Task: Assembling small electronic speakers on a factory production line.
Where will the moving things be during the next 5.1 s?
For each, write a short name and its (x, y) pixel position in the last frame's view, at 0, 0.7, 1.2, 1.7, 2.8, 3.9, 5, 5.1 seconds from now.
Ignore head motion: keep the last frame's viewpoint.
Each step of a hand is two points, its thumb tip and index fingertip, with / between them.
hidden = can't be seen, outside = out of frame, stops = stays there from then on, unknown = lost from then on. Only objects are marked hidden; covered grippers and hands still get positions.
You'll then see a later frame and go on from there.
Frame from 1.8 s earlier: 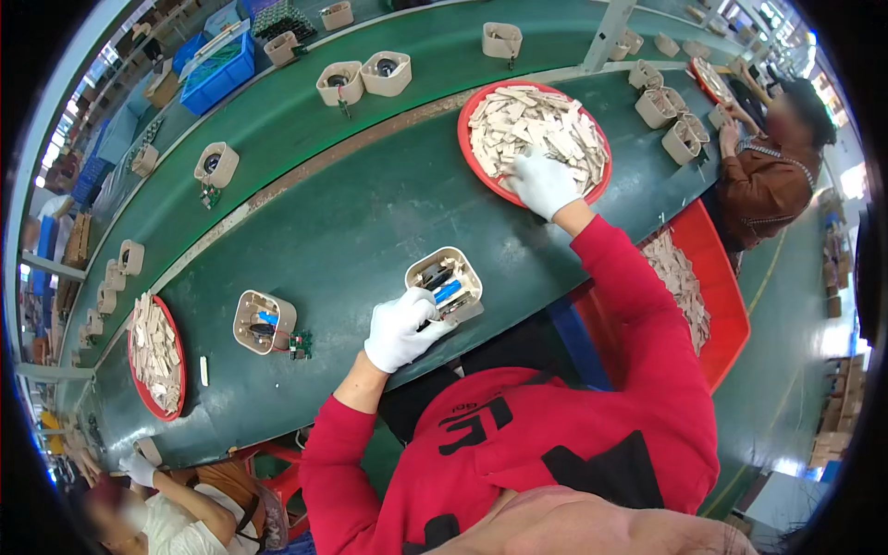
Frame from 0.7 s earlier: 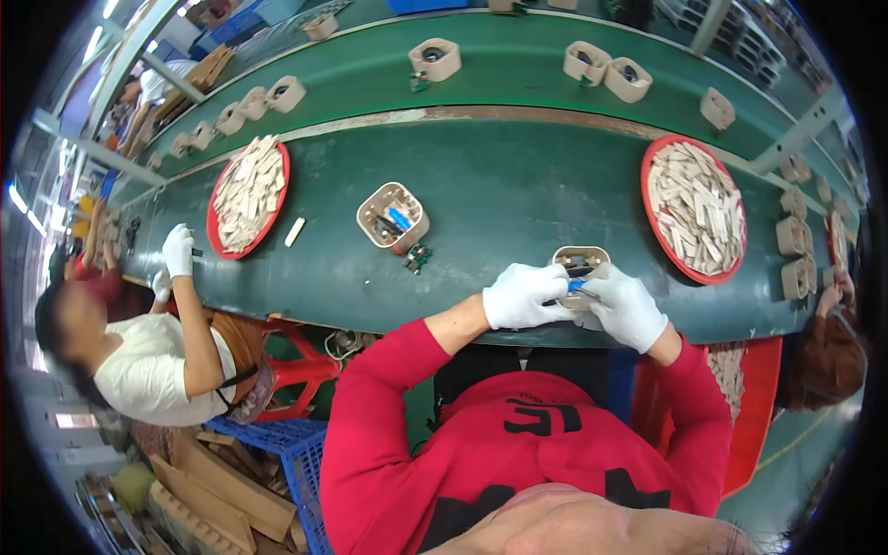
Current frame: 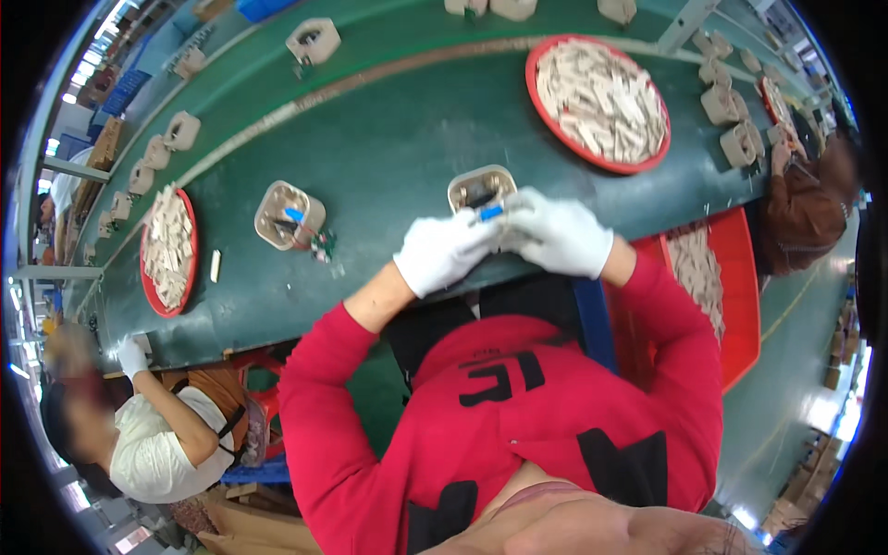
beige speaker housing: (483, 201) (406, 29) (430, 7) stops
beige speaker housing: (466, 6) (466, 6) outside (514, 39) (459, 209) (462, 207) (469, 209) (470, 210)
metal tweezers: hidden hidden hidden hidden (475, 265) (482, 187) (475, 209) (475, 210)
left hand: (487, 247)/(493, 232) (408, 54)/(407, 40) (507, 20)/(509, 17) (475, 102)/(476, 101) (422, 252)/(421, 231) (401, 243)/(421, 220) (462, 263)/(457, 257) (462, 263)/(456, 257)
right hand: (524, 240)/(508, 228) (560, 201)/(549, 195) (560, 205)/(548, 206) (561, 196)/(546, 195) (497, 268)/(472, 234) (489, 194)/(475, 178) (484, 212)/(473, 192) (484, 213)/(473, 193)

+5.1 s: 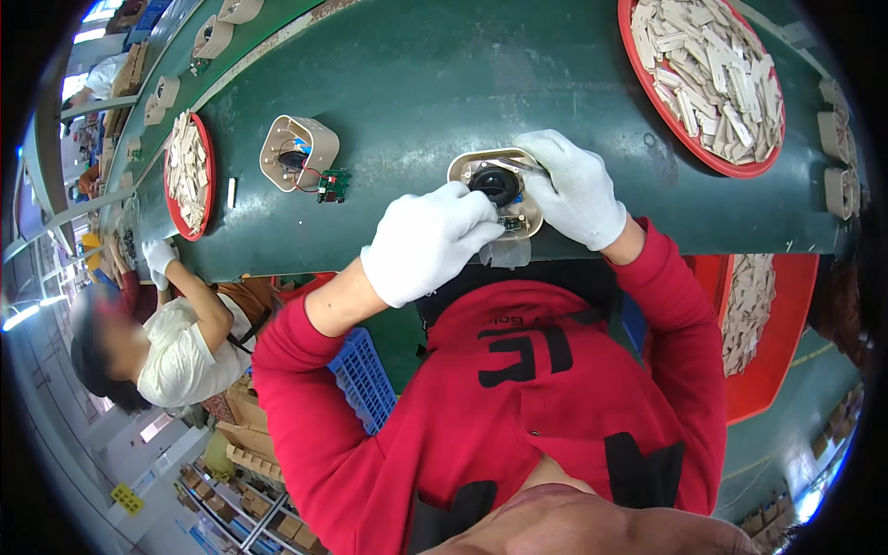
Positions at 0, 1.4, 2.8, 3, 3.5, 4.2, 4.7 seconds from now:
beige speaker housing: (497, 191) (492, 200) (505, 186) (512, 183) (493, 189) (517, 184) (515, 179)
metal tweezers: (519, 164) (507, 176) (538, 136) (540, 136) (548, 139) (564, 143) (597, 94)
left hand: (489, 232)/(483, 223) (480, 233)/(489, 229) (486, 241)/(468, 221) (489, 235)/(480, 217) (481, 235)/(466, 221) (525, 234)/(494, 212) (522, 223)/(503, 201)
right hand: (530, 169)/(519, 142) (527, 178)/(514, 154) (539, 150)/(523, 132) (543, 154)/(531, 134) (521, 156)/(513, 139) (529, 158)/(515, 182) (553, 103)/(529, 138)

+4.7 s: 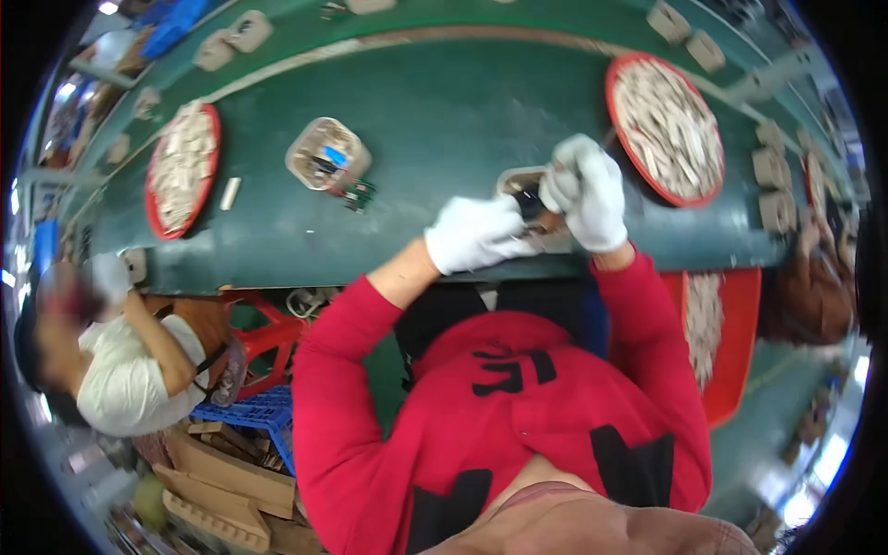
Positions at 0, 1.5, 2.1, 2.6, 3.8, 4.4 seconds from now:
beige speaker housing: (533, 205) (554, 206) (540, 216) (532, 211) (548, 205) (558, 198)
metal tweezers: (608, 140) hidden hidden hidden (528, 222) (515, 219)
right hand: (580, 144)/(556, 169) (635, 150)/(642, 156) (649, 158)/(656, 166) (652, 148)/(659, 148) (544, 232)/(538, 221) (536, 226)/(533, 217)

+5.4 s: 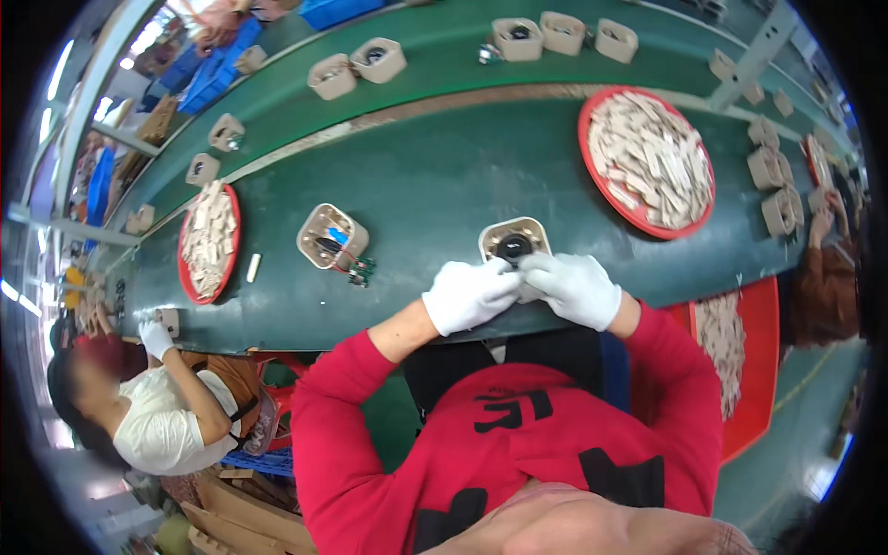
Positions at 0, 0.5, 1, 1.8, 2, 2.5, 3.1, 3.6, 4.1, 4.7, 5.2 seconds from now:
beige speaker housing: (515, 250) (468, 71) (512, 38) stops
beige speaker housing: (518, 39) (518, 39) (543, 34) (500, 259) (496, 259) (494, 263) (506, 251) (501, 254) (503, 265) stops
metal tweezers: hidden hidden hidden (618, 265) (546, 285) (534, 297) (521, 231) (520, 234) (521, 246) (534, 246) (534, 248)
left hand: (506, 295)/(517, 278) (465, 106)/(467, 96) (532, 59)/(533, 52) (470, 316)/(476, 299) (466, 308)/(446, 270) (467, 289)/(460, 259) (458, 280)/(466, 254) (503, 285)/(494, 272) (501, 305)/(495, 298) (500, 300)/(492, 295) (500, 301)/(495, 287)
right hand: (533, 294)/(531, 282) (581, 257)/(577, 255) (574, 263)/(567, 254) (580, 256)/(570, 250) (541, 275)/(531, 267) (529, 323)/(521, 258) (529, 235)/(519, 216) (526, 238)/(518, 220) (525, 248)/(517, 232) stops

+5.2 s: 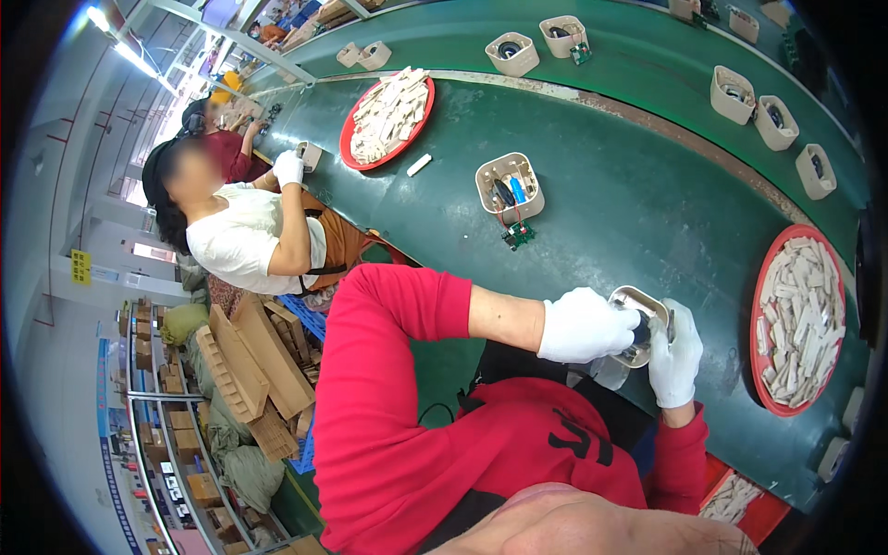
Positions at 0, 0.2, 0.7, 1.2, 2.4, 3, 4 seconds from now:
beige speaker housing: (562, 35) (562, 35) (562, 35) (562, 35) (640, 51) (617, 121) (510, 138)
metal tweezers: (670, 323) (670, 323) (669, 323) (672, 326) (701, 320) (704, 301) (668, 318)
left hand: (613, 346)/(618, 332) (614, 345)/(621, 330) (615, 342)/(621, 332) (619, 349)/(619, 343) (645, 77)/(632, 61) (616, 155)/(600, 149) (583, 356)/(617, 325)
right hand: (659, 322)/(665, 305) (659, 321)/(665, 304) (660, 321)/(664, 302) (657, 324)/(664, 306) (684, 320)/(684, 310) (687, 299)/(684, 296) (651, 322)/(662, 299)

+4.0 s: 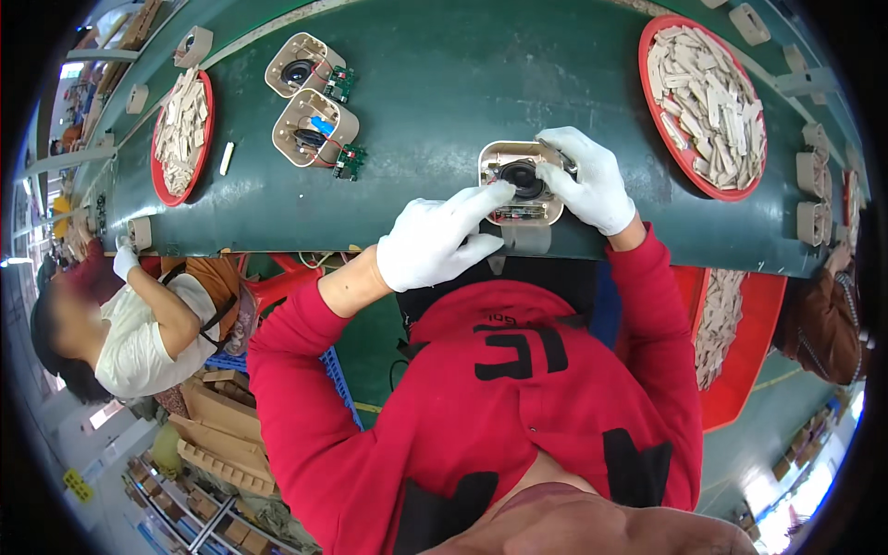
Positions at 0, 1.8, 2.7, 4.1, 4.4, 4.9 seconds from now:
beige speaker housing: (520, 183) (519, 169) (510, 178) (537, 168) stops
metal tweezers: (558, 153) hidden hidden (530, 198) (532, 200) hidden
left hand: (488, 239)/(504, 188) (524, 220)/(512, 197) (515, 221)/(491, 206) (533, 218)/(506, 197) (534, 220)/(512, 197) (533, 216)/(543, 201)
right hand: (541, 166)/(540, 137) (524, 151)/(514, 154) (622, 122)/(616, 119) (555, 200)/(553, 193) (561, 198)/(557, 192) (579, 203)/(563, 195)

